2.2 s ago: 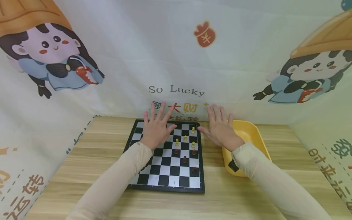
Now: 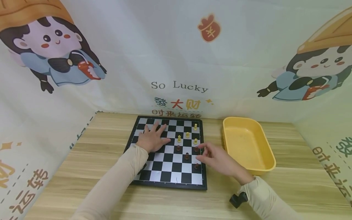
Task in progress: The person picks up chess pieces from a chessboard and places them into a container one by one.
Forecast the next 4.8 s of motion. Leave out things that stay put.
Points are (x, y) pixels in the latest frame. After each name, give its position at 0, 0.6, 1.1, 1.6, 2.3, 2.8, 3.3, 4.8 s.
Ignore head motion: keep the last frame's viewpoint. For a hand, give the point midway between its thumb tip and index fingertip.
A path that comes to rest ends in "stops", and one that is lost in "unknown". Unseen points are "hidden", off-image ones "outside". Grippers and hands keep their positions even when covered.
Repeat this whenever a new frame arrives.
dark brown chess pawn: (197, 166) (197, 166) (198, 165) (198, 165) (198, 162) (201, 156) (209, 145) (233, 114)
right hand: (191, 149) (191, 157) (190, 163) (190, 163) (190, 160) (194, 155) (202, 144) (223, 116)

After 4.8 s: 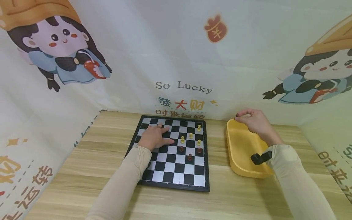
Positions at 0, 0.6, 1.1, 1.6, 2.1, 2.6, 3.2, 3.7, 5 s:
dark brown chess pawn: (237, 116) (237, 123) (237, 128) (236, 129) (234, 133) stops
right hand: (227, 118) (228, 124) (228, 129) (227, 130) (227, 131) (228, 127) (223, 121) (213, 123) (195, 138)

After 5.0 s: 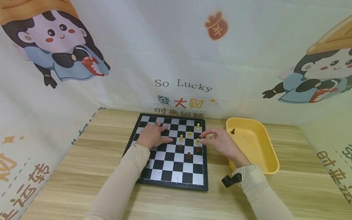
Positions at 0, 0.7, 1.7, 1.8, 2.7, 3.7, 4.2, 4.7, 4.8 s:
dark brown chess pawn: (198, 149) (198, 149) (199, 149) (199, 149) (199, 147) (203, 140) (215, 131) (224, 121) (226, 119)
right hand: (194, 137) (192, 143) (192, 147) (192, 146) (191, 145) (197, 139) (206, 132) (216, 123) (217, 121)

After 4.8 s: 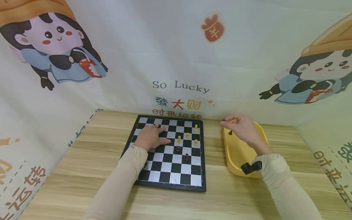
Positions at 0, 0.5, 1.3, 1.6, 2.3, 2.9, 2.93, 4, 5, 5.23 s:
dark brown chess pawn: (223, 120) (230, 116) (237, 122) (237, 124) (236, 131) (235, 131) (235, 131) hidden (234, 131) (234, 131)
right hand: (215, 122) (220, 118) (228, 123) (227, 125) (227, 129) (227, 126) (227, 125) (212, 125) (192, 138) (187, 143)

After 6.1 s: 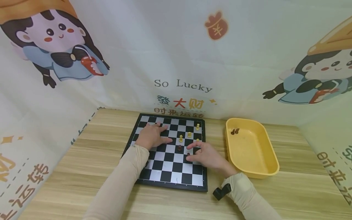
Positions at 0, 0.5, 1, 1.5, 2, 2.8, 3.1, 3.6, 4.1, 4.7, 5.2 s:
dark brown chess pawn: (188, 155) (188, 155) (188, 155) (188, 155) (193, 150) (208, 137) (214, 132) (222, 126) (233, 119) (239, 121) (243, 122)
right hand: (182, 151) (181, 153) (181, 154) (181, 154) (186, 150) (200, 138) (205, 134) (212, 129) (222, 122) (229, 123) (232, 124)

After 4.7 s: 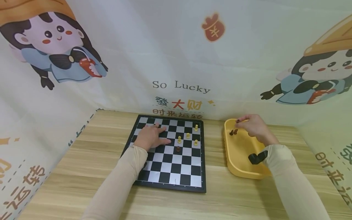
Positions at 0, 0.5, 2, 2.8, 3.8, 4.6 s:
dark brown chess pawn: (238, 122) (242, 123) (238, 132) stops
right hand: (227, 123) (231, 125) (230, 126) (206, 124) (179, 138) (173, 146)

